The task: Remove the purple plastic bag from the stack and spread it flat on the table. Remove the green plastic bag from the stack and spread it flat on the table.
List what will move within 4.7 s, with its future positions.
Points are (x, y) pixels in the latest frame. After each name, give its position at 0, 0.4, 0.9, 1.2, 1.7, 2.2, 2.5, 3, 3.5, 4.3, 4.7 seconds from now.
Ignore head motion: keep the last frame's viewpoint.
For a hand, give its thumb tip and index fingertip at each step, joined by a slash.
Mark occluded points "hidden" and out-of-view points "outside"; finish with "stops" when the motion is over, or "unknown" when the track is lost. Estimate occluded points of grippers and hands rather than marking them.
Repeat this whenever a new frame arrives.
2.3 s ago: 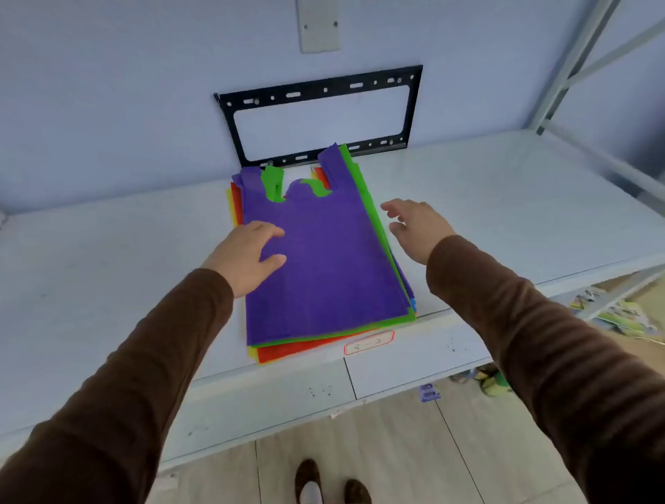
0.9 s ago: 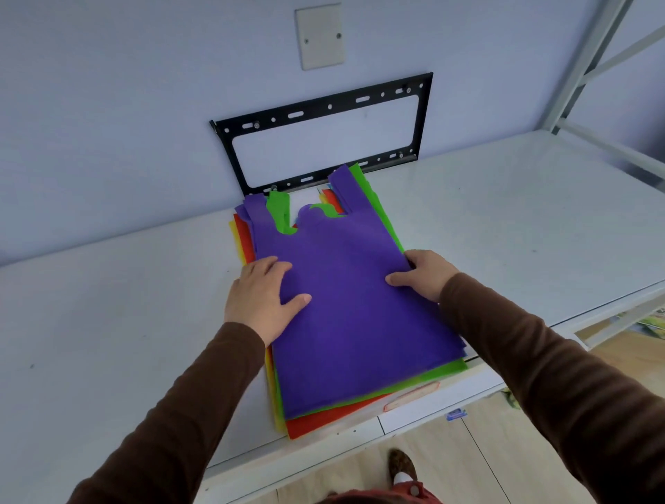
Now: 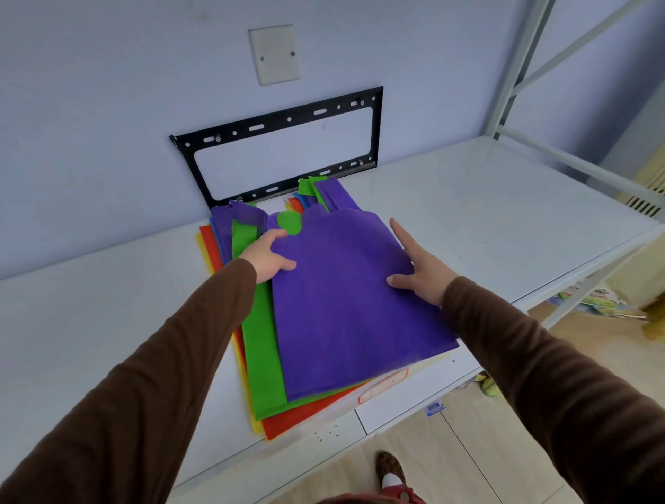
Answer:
purple plastic bag: (346, 291) (366, 263) (541, 76) (542, 127) (535, 195) (538, 196) (530, 197) stops
green plastic bag: (264, 338) (264, 338) (264, 338) (264, 338) (264, 338) (264, 338) (264, 338) (264, 338) (264, 338) (321, 266) (328, 261)
left hand: (294, 266)/(289, 237) (317, 237)/(310, 194) (477, 68)/(456, 5) (489, 140)/(465, 104) (486, 195)/(465, 174) (489, 190)/(467, 172) (470, 191)/(458, 181) (344, 243)/(337, 228) (282, 316)/(277, 295) (289, 409)/(292, 336) (265, 398)/(283, 337)
right hand: (388, 281)/(388, 230) (435, 282)/(423, 236) (602, 105)/(600, 52) (604, 151)/(586, 120) (597, 197)/(576, 187) (592, 189)/(576, 179) (549, 181)/(538, 172) (421, 229)/(414, 217) (343, 316)/(337, 295) (310, 360)/(315, 316) (288, 387)/(290, 334)

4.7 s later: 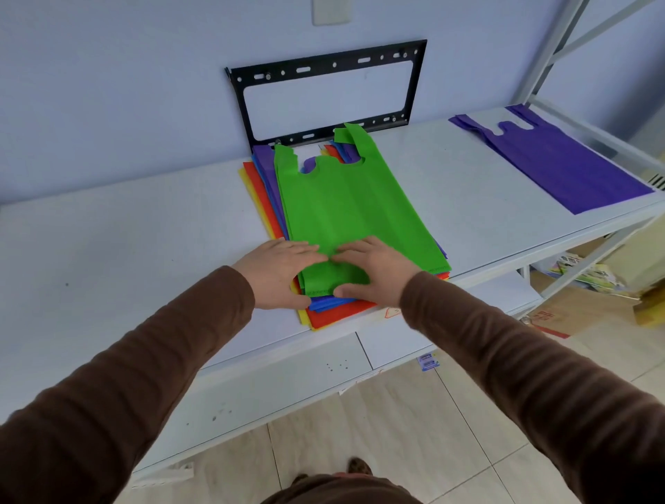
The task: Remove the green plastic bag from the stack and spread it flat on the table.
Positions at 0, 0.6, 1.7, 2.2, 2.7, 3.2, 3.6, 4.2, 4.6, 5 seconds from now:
green plastic bag: (348, 218) (345, 210) (353, 201) (354, 229) (357, 228) (274, 172) (52, 235) (57, 311) (61, 308) (73, 297)
left hand: (313, 299)/(327, 254) (308, 242)/(309, 246) (320, 229)/(313, 209) (316, 228)/(297, 199) (319, 211)/(308, 182) (210, 140)/(193, 78) outside outside outside (57, 265)/(63, 233)
right hand: (334, 289)/(333, 253) (337, 256)/(357, 277) (467, 204)/(456, 218) (410, 243)/(405, 205) (402, 233)/(396, 212) (329, 189)/(326, 151) (132, 258)/(140, 215) (141, 323)/(141, 283) (138, 325)/(138, 287) (172, 286)/(177, 261)

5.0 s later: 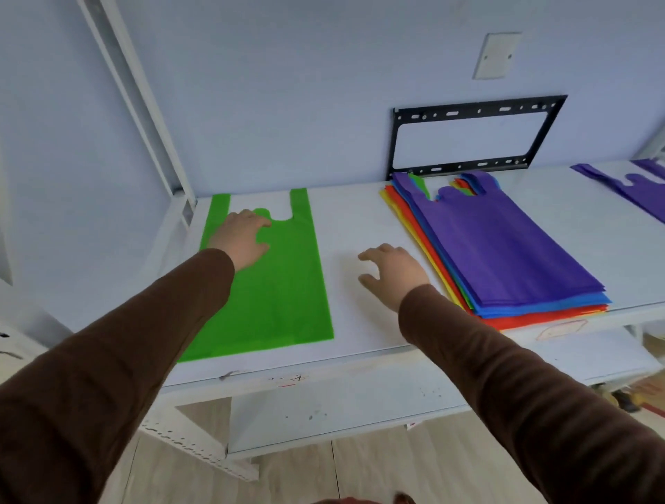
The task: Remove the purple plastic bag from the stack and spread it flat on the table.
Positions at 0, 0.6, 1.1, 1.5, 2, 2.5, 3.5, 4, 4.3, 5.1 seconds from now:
purple plastic bag: (494, 244) (494, 244) (504, 241) (506, 235) (502, 224) (514, 232) (652, 114) (600, 227) (600, 228) outside
left hand: (265, 246)/(268, 222) (460, 264)/(457, 242) (505, 305)/(489, 267) (495, 272)/(490, 256) (494, 236)/(453, 239) (483, 237)/(448, 227) (620, 117)/(601, 73) (568, 226)/(540, 202) (566, 224)/(541, 200) (632, 153)/(628, 139)
right hand: (361, 274)/(360, 256) (530, 259)/(525, 242) (562, 295)/(547, 264) (575, 269)/(568, 249) (589, 233)/(567, 243) (581, 267)/(561, 244) outside outside/(663, 223) outside/(663, 222) outside

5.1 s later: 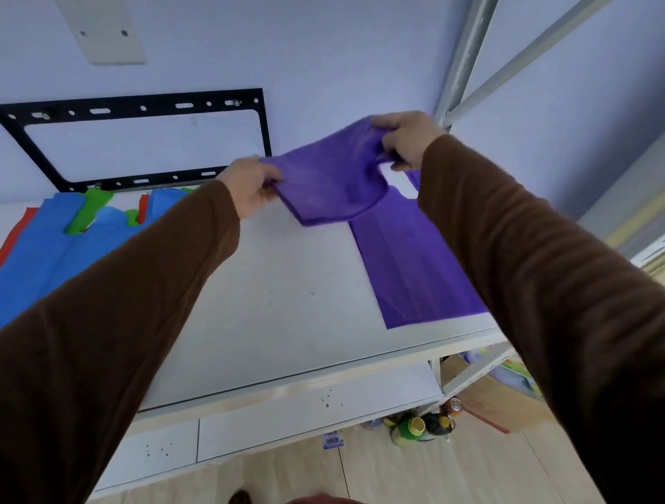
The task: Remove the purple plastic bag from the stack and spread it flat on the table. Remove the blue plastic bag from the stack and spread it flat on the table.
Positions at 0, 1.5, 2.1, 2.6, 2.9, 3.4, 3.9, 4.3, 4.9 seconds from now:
purple plastic bag: (332, 175) (420, 251) (414, 248) stops
blue plastic bag: (62, 255) (62, 255) (62, 255) (62, 255) (62, 255) outside outside outside outside
left hand: (282, 175)/(283, 155) (372, 246)/(362, 209) (346, 237)/(339, 208) (139, 258)/(147, 235) (15, 314)/(34, 286) outside outside outside outside
right hand: (396, 138)/(376, 114) (487, 270)/(480, 250) (435, 256)/(434, 234) (248, 250)/(249, 226) (115, 317)/(126, 286) outside/(56, 360) outside/(32, 348) outside/(4, 372) (4, 359)/(20, 383)

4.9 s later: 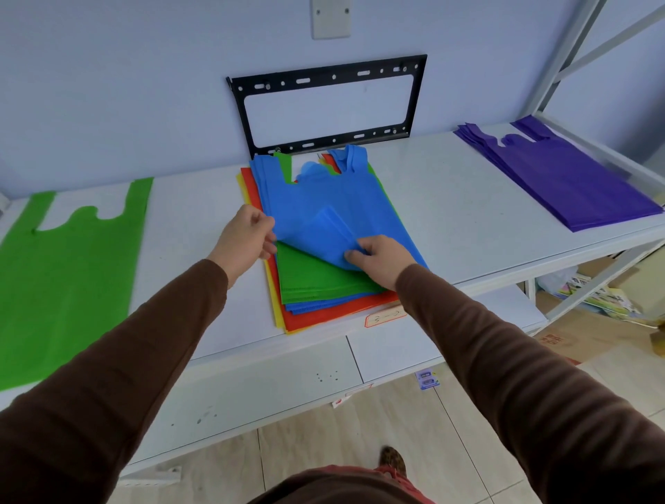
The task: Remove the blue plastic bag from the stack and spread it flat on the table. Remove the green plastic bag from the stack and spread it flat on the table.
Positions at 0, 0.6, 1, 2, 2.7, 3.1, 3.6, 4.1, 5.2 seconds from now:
blue plastic bag: (335, 216) (335, 201) (347, 236) (463, 203) (461, 193) stops
green plastic bag: (317, 275) (317, 275) (317, 275) (317, 275) (317, 275) (317, 275) (317, 275) (337, 221) (337, 207)
left hand: (272, 217)/(267, 220) (300, 224)/(305, 215) (302, 220)/(295, 204) (420, 197)/(403, 174) (426, 182)/(418, 169) (344, 222)/(340, 206) (309, 309)/(304, 267) (301, 290)/(306, 268) (294, 227)/(300, 220)
right hand: (348, 252)/(362, 268) (448, 209)/(429, 233) (410, 243)/(397, 204) (530, 216)/(517, 194) (506, 185)/(497, 174) (431, 211)/(422, 202) (342, 287)/(342, 263) (320, 297)/(323, 270) (434, 223)/(433, 238)

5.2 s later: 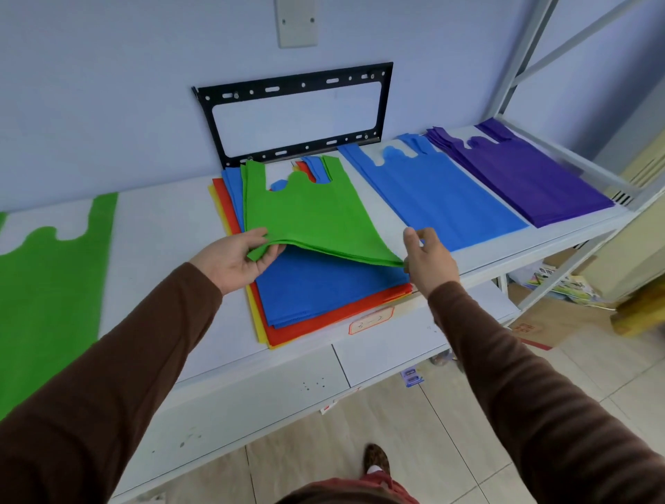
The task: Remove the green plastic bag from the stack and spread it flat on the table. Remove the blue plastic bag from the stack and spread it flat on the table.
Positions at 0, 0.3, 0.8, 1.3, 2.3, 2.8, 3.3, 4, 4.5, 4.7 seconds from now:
green plastic bag: (314, 216) (311, 222) (326, 263) (293, 239) (9, 326) (11, 327) (4, 335) (4, 323) stops
blue plastic bag: (317, 283) (317, 283) (317, 283) (317, 283) (317, 283) (317, 283) (317, 283) (317, 283) (317, 283) (333, 235)
left hand: (271, 239)/(277, 231) (265, 256)/(272, 236) (282, 240)/(281, 211) (223, 226)/(217, 180) outside outside outside (195, 255)/(198, 228) (320, 313)/(308, 270) (315, 312)/(308, 273)
right hand: (410, 228)/(410, 242) (389, 217)/(381, 226) (386, 279)/(364, 243) (338, 233)/(321, 192) (67, 342)/(81, 293) (64, 338)/(85, 292) (64, 336)/(83, 298) (304, 237)/(302, 226) (373, 283)/(366, 254) (377, 295)/(365, 259)

